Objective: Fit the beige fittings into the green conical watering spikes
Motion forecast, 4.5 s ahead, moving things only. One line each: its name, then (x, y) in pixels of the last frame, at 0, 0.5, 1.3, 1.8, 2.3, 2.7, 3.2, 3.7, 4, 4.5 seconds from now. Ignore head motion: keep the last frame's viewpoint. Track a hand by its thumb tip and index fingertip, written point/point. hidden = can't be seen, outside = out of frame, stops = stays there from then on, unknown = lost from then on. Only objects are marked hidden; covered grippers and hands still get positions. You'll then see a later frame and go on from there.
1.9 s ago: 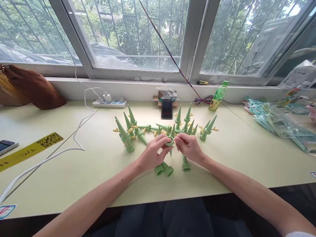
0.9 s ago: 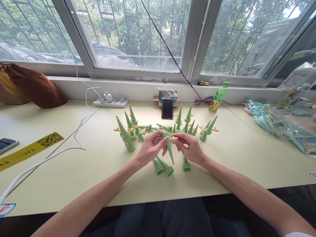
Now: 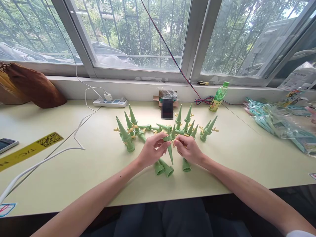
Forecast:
green conical watering spike: (169, 147) (170, 143) (168, 140) (169, 142) (169, 137) (170, 141) (169, 142) (170, 144) (171, 146) (169, 141)
left hand: (170, 143)/(170, 141) (169, 146)/(172, 146) (165, 134)/(162, 156) (169, 138)/(166, 151) (171, 146)/(165, 148) (168, 145)/(175, 139) (164, 139)/(165, 136) (171, 140)/(165, 154) (172, 144)/(164, 151) (167, 146)/(166, 146)

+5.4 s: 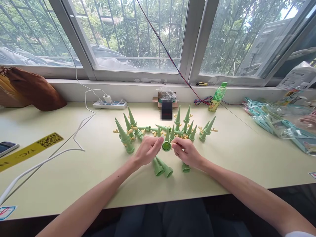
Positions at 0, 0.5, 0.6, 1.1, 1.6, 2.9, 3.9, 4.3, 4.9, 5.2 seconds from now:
left hand: (163, 138)/(157, 155) (169, 141)/(162, 156) (169, 142)/(164, 156) (171, 149)/(161, 150) (170, 149)/(167, 149) (170, 141)/(162, 154) (171, 147)/(164, 144) (170, 148)/(166, 144) (164, 145)/(166, 145) (163, 148)/(159, 152)

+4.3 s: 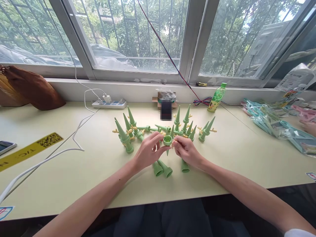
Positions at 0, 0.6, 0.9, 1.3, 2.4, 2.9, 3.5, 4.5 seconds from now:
left hand: (169, 148)/(166, 144) (164, 145)/(165, 145) (163, 148)/(159, 152) (166, 136)/(161, 156) (171, 148)/(163, 152) (170, 146)/(163, 147) (168, 138)/(165, 155) (170, 144)/(169, 141)

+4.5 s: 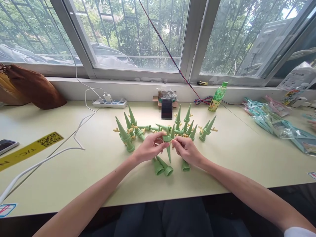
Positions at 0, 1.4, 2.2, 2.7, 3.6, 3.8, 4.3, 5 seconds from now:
green conical watering spike: (168, 146) (168, 148) (166, 150) stops
beige valve fitting: (172, 143) (172, 145) (170, 151) stops
left hand: (171, 143)/(169, 140) (171, 144)/(170, 140) (172, 148)/(167, 144) (172, 151)/(166, 148) (170, 151)/(165, 149) (170, 152)/(165, 148) (171, 151)/(166, 148) (170, 143)/(165, 149)
right hand: (173, 141)/(175, 149) (183, 128)/(182, 135) (181, 134)/(181, 133) (181, 135)/(181, 139) (182, 136)/(182, 136) (182, 137)/(182, 137) (183, 136)/(183, 138) (179, 133)/(179, 135)

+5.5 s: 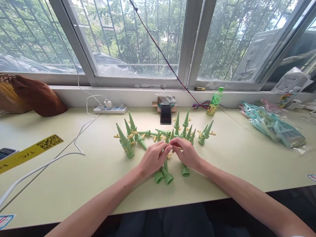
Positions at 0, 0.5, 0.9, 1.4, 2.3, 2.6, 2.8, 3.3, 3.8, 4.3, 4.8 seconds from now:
green conical watering spike: (165, 160) (165, 161) (165, 159) (166, 157) (169, 153) stops
beige valve fitting: (169, 156) (168, 156) (169, 156) (170, 156) (173, 148) stops
beige screw fitting: (181, 141) (184, 144) (186, 147) stops
left hand: (170, 147)/(167, 155) (167, 146)/(165, 154) (167, 147)/(166, 151) (168, 148)/(164, 153) (169, 145)/(165, 150) (169, 145)/(166, 150) (169, 145)/(166, 149) (169, 145)/(166, 148) (169, 146)/(168, 146) stops
right hand: (172, 145)/(170, 147) (168, 150)/(168, 150) (174, 144)/(175, 147) (174, 145)/(172, 147) (176, 143)/(177, 146) (174, 146)/(175, 147) stops

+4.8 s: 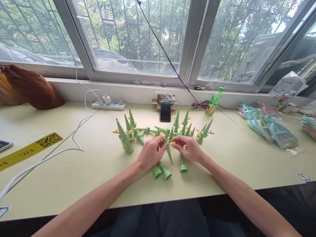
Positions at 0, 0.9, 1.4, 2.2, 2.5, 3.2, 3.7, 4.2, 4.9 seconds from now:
right hand: (173, 144)/(172, 143) (173, 143)/(174, 147) (173, 145)/(172, 145) (174, 143)/(176, 150) (173, 146)/(172, 146) (173, 145)/(172, 147) (172, 145)/(172, 146) (173, 143)/(178, 151) (173, 143)/(178, 152)

